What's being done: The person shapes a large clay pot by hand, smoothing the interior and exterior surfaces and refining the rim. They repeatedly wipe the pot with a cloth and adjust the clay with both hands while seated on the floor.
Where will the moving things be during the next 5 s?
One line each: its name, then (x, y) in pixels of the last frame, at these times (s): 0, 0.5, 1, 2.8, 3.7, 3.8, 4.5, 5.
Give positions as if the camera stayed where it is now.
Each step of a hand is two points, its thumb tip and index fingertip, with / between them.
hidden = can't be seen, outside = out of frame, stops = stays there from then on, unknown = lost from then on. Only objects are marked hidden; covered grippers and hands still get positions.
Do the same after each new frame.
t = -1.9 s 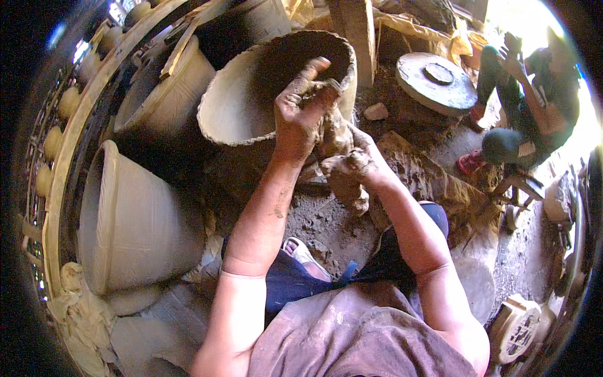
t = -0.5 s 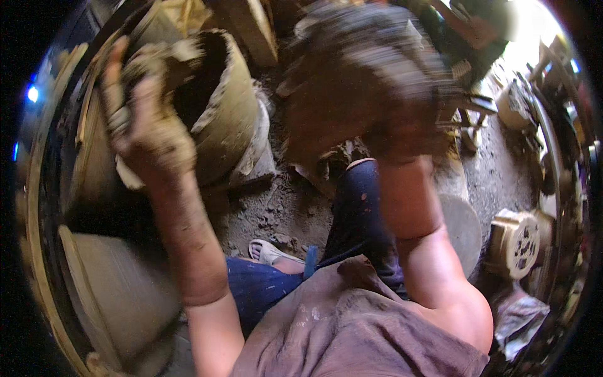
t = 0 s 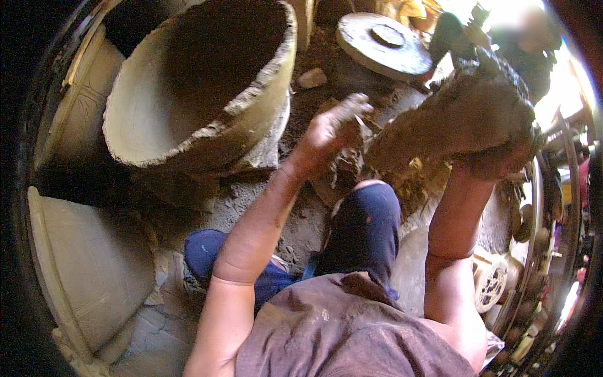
large unfinished clay pot: (200, 87) (200, 87) (200, 87) (210, 81) (217, 78) (219, 82) (229, 83) (224, 82)
thick clay coil: (450, 118) (405, 78) (327, 27) (156, 129) (160, 120) (158, 128) (165, 122) (154, 126)
left hand: (360, 128)/(360, 102) (404, 153)/(369, 106) (358, 49)/(302, 72) (107, 127)/(126, 131) (104, 138)/(133, 131) (113, 136)/(137, 133) (132, 144)/(150, 137) (121, 147)/(148, 139)
right hand: (532, 109)/(504, 60) (465, 48)/(413, 23) (350, 31)/(332, 49) (150, 148)/(150, 145) (153, 141)/(150, 134) (157, 143)/(157, 140) (154, 151)/(154, 144) (146, 146)/(150, 139)

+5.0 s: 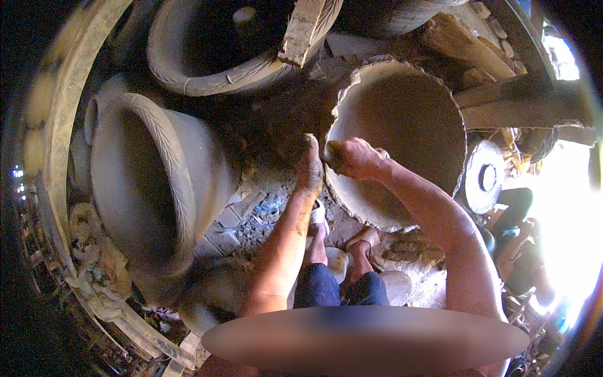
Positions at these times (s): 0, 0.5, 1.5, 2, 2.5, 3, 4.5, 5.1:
thick clay coil: (343, 154) (339, 160) (346, 176) (330, 166) (330, 152) (336, 157) (323, 178) hidden
left hand: (300, 136)/(317, 130) (292, 131)/(313, 126) (293, 128)/(299, 124) (299, 132)/(317, 129) (299, 139)/(318, 134) (295, 138)/(315, 133) (288, 141)/(312, 133) (278, 150)/(298, 134)
right hand: (330, 165)/(334, 158) (335, 175)/(332, 156) (331, 182)/(324, 153) (331, 180)/(329, 167) (332, 163)/(330, 157) (334, 166)/(334, 157) (326, 186)/(319, 169) (444, 109)/(456, 90)

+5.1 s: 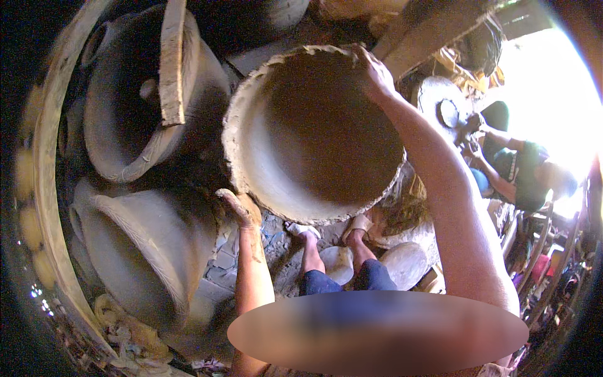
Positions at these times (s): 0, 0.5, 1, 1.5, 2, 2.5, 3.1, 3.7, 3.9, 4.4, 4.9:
thick clay coil: hidden (405, 223) (405, 223) (399, 230) (414, 240) (450, 197) (289, 176) (294, 152) (290, 176) (286, 186) (281, 170)
left hand: (215, 191)/(232, 167) (222, 218)/(236, 201) (327, 234)/(325, 234) (332, 236)/(325, 239) (366, 253)/(356, 232) (424, 240)/(413, 207) (214, 190)/(225, 172) (229, 166)/(251, 154) (215, 167)/(234, 151) (228, 167)/(246, 154) (231, 172)/(251, 160)
right hand: (358, 72)/(361, 46) (416, 144)/(418, 145) (411, 231)/(418, 233) (408, 222)/(412, 223) (405, 245)/(414, 235) (462, 191)/(450, 172) (290, 198)/(273, 163) (284, 188)/(268, 177) (283, 205)/(257, 178) (279, 199)/(258, 186) (274, 187)/(265, 181)

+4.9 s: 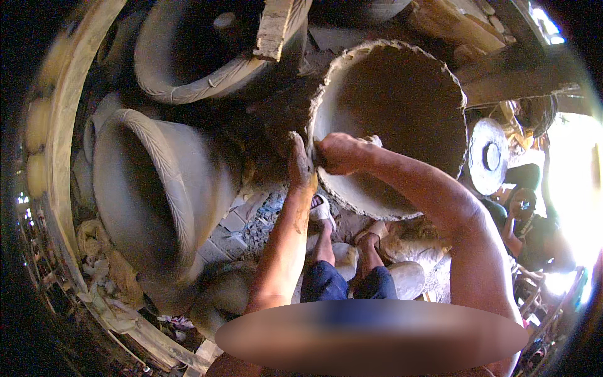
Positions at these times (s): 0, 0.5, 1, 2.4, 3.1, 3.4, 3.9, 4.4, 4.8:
thick clay coil: (341, 151) (329, 154) (333, 161) (326, 155) (319, 155) (328, 168) (316, 168) (313, 161) (322, 162)
left hand: (290, 135)/(311, 131) (284, 136)/(303, 129) (276, 134)/(288, 132) (284, 141)/(306, 133) (284, 143)/(305, 136) (274, 137)/(296, 128) (280, 135)/(310, 133) (284, 144)/(310, 138) (275, 146)/(298, 134)
right hand: (329, 165)/(320, 156) (327, 171)/(318, 153) (329, 181)/(315, 151) (323, 165)/(321, 158) (328, 169)/(323, 160) (322, 188)/(313, 167) (322, 185)/(318, 168) (324, 174)/(320, 168) (326, 172)/(327, 164)

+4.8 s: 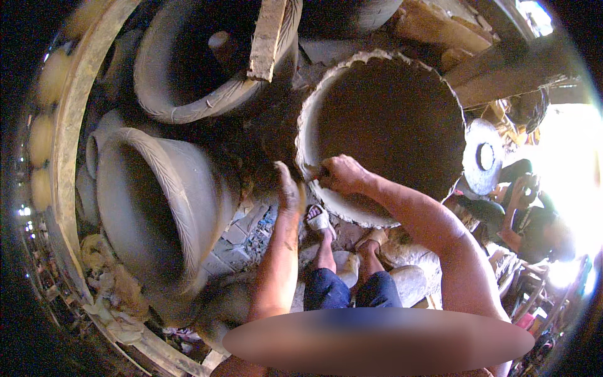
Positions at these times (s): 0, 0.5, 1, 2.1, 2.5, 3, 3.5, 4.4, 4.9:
thick clay coil: hidden hidden hidden (412, 241) (425, 248) (449, 245) (436, 207) (338, 138) (321, 157)
left hand: (273, 160)/(294, 147) (263, 162)/(282, 148) (264, 163)/(262, 145) (361, 241)/(354, 242) (369, 244)/(359, 243) (426, 290)/(424, 267) (419, 266)/(406, 220) (280, 129)/(297, 123) (265, 132)/(284, 123)
right hand: (323, 183)/(324, 175) (315, 181)/(317, 178) (370, 193)/(360, 175) (407, 237)/(415, 242) (424, 249)/(421, 245) (468, 238)/(457, 221) (457, 193)/(444, 152) (315, 150)/(310, 138) (323, 173)/(313, 152)

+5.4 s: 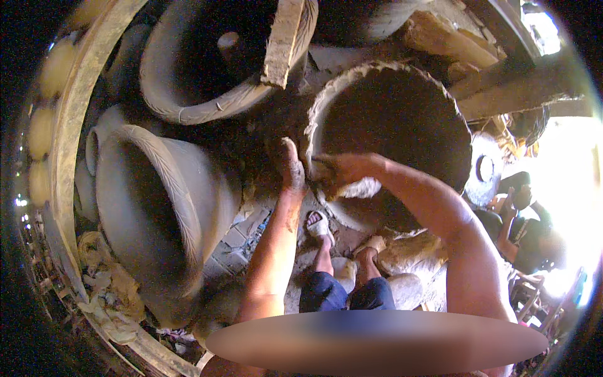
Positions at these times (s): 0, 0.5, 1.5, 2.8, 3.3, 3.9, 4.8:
thick clay coil: (345, 183) (337, 184) (328, 168) (319, 167) (321, 174) stops
left hand: (279, 143)/(293, 136) (287, 150)/(302, 144) (286, 156)/(301, 152) (287, 157)/(303, 149) (276, 158)/(296, 149) (279, 156)/(298, 148) (279, 151)/(297, 141)
right hand: (321, 202)/(309, 173) (321, 200)/(317, 182) (323, 180)/(317, 170) (326, 181)/(320, 173) (328, 187)/(320, 171) (331, 183)/(323, 173) (329, 190)/(319, 177)

